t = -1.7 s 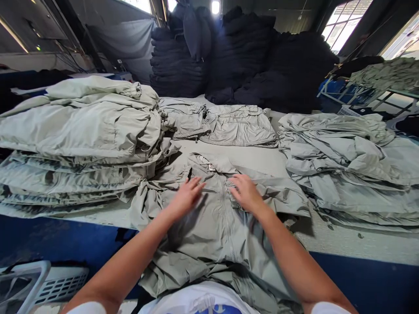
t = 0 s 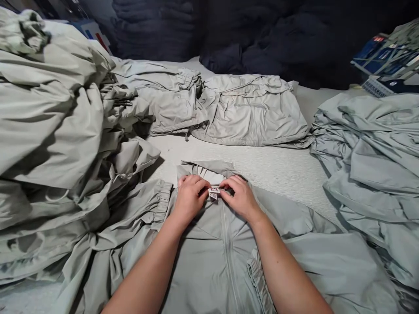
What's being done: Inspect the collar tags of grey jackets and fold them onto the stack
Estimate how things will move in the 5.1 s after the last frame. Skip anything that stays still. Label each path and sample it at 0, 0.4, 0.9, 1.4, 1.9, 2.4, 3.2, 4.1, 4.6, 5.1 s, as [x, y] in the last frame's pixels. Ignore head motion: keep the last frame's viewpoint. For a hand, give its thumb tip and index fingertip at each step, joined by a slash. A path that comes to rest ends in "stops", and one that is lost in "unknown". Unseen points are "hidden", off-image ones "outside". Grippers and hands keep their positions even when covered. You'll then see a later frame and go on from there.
grey hooded zip jacket: [224, 257] [224, 263] [225, 267] [226, 267] [225, 268] [225, 267] [225, 269] [225, 270] [224, 263] [227, 242]
left hand: [207, 188]/[210, 189] [205, 192]/[213, 195] [206, 193]/[216, 193] [208, 194]/[215, 195] [212, 193]/[214, 197] [211, 190]/[211, 191] [214, 205]/[213, 204] [210, 194]/[210, 194] [214, 194]/[207, 176] [226, 178]/[219, 159]
right hand: [220, 189]/[219, 189] [224, 196]/[225, 193] [227, 202]/[225, 199] [223, 204]/[223, 200] [216, 195]/[223, 202] [217, 192]/[220, 194] [220, 195]/[220, 195] [223, 193]/[221, 194] [225, 181]/[225, 184] [234, 159]/[233, 153]

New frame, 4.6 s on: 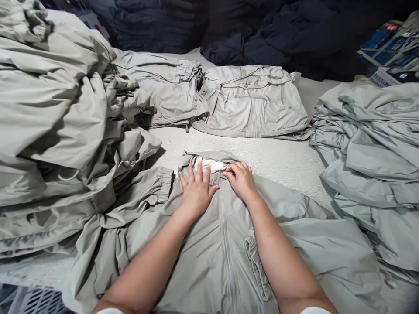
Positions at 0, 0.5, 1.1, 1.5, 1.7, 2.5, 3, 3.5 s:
grey hooded zip jacket: [223, 244] [225, 227] [227, 223] [229, 242] [229, 257] [224, 274] [235, 263] [223, 249]
left hand: [214, 183]/[208, 166] [226, 168]/[219, 150] [227, 157]/[221, 142] [212, 262]/[219, 226] [201, 258]/[206, 230] [144, 219]/[161, 194] [167, 250]/[166, 221] [150, 243]/[150, 222]
right hand: [224, 171]/[225, 173] [234, 150]/[233, 144] [231, 148]/[234, 138] [254, 221]/[252, 204] [309, 187]/[290, 174] [212, 289]/[226, 217] [304, 223]/[336, 204] [261, 208]/[275, 189]

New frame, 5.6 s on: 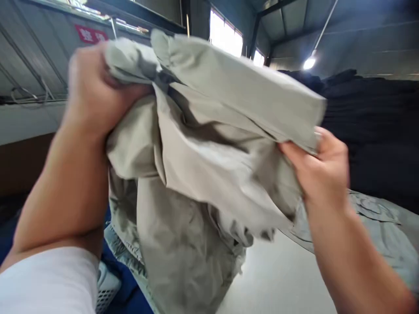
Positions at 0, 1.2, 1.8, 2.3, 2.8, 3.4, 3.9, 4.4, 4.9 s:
grey hooded zip jacket: [200, 161] [205, 188] [173, 159] stops
grey hooded zip jacket: [360, 229] [360, 229] [341, 233] [341, 246] outside outside outside outside outside
left hand: [166, 83]/[151, 67] [201, 169]/[208, 160] [286, 242]/[289, 238] [288, 268]/[287, 268] outside outside unknown
right hand: [278, 138]/[280, 125] [240, 197]/[240, 186] [336, 275]/[334, 264] [331, 290]/[339, 280] outside outside outside outside outside

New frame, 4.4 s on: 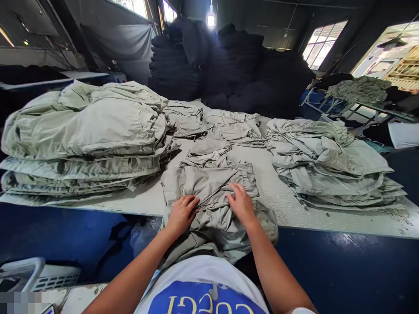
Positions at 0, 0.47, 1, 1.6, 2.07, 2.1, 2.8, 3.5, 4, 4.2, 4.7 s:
grey hooded zip jacket: [216, 208] [218, 190] [210, 197] [217, 206] [216, 209] [215, 208] [217, 200] [217, 180] stops
left hand: [196, 209]/[199, 200] [187, 197]/[190, 188] [174, 185]/[176, 173] [201, 199]/[205, 188] [197, 182]/[193, 172] [199, 181]/[196, 171] [212, 177]/[208, 161] [213, 167]/[215, 165] [215, 169]/[214, 171] [214, 167]/[212, 171] [209, 168]/[200, 175]
right hand: [226, 196]/[226, 187] [193, 193]/[188, 195] [253, 171]/[251, 168] [230, 200]/[233, 193] [224, 177]/[222, 173] [223, 175]/[222, 173] [220, 170]/[217, 170] [222, 163]/[220, 165] [218, 167]/[218, 168] [218, 169]/[218, 170] [215, 171]/[215, 176]

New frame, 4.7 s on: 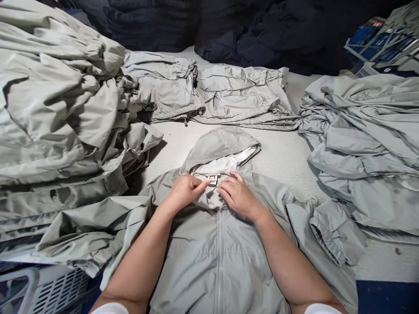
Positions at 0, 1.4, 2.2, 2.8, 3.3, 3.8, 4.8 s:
grey hooded zip jacket: [220, 242] [220, 243] [221, 241] [221, 239] [220, 222] [223, 210] [228, 233]
left hand: [208, 181]/[193, 193] [197, 191]/[197, 182] [205, 176]/[207, 174] [221, 210]/[221, 174] [224, 187]/[221, 164] [226, 162]/[225, 149] [205, 257]/[207, 226]
right hand: [218, 189]/[218, 193] [233, 183]/[230, 182] [228, 173]/[225, 172] [222, 199]/[227, 197] [225, 157]/[227, 160] [228, 151]/[229, 140] [318, 189]/[312, 184]

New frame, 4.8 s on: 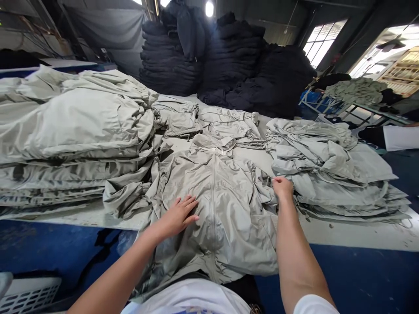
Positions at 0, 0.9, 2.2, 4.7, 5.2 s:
grey hooded zip jacket: [215, 209] [209, 208] [206, 205] [95, 117] [104, 126]
left hand: [199, 215]/[200, 201] [189, 186]/[187, 172] [179, 195]/[175, 168] [55, 46]/[28, 28] unknown
right hand: [272, 179]/[271, 178] [218, 186]/[219, 176] [249, 171]/[246, 166] [120, 65]/[128, 58] [113, 92]/[119, 92]

